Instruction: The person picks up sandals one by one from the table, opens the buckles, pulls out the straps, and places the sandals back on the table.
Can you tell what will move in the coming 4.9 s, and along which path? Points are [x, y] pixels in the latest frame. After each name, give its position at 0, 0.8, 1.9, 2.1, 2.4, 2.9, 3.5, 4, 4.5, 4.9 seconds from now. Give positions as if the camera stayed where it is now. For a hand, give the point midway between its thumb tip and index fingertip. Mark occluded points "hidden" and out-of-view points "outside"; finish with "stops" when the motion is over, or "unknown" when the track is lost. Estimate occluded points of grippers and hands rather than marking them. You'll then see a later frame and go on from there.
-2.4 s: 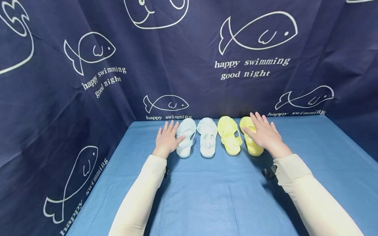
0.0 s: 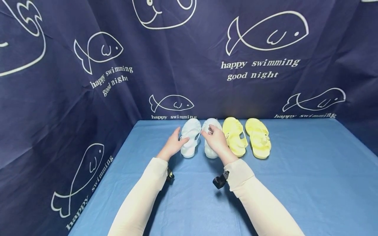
pale blue sandal: [190, 138] [190, 138] [190, 138] [190, 139] [190, 142] [189, 147] [190, 153] [190, 157] stops
left hand: [187, 132] [188, 136] [186, 139] [186, 141] [186, 143] [186, 148] [186, 156] [187, 161] [186, 161] [184, 160]
right hand: [210, 128] [201, 138] [196, 142] [197, 142] [195, 146] [195, 152] [196, 161] [197, 164] stops

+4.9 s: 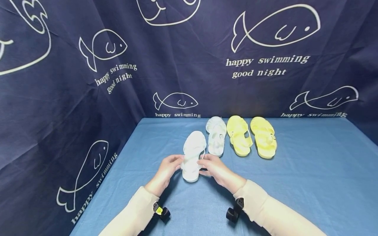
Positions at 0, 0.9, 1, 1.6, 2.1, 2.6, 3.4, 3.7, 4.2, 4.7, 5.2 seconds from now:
right hand: [202, 163] [201, 146] [197, 146] [189, 156] [190, 160] stops

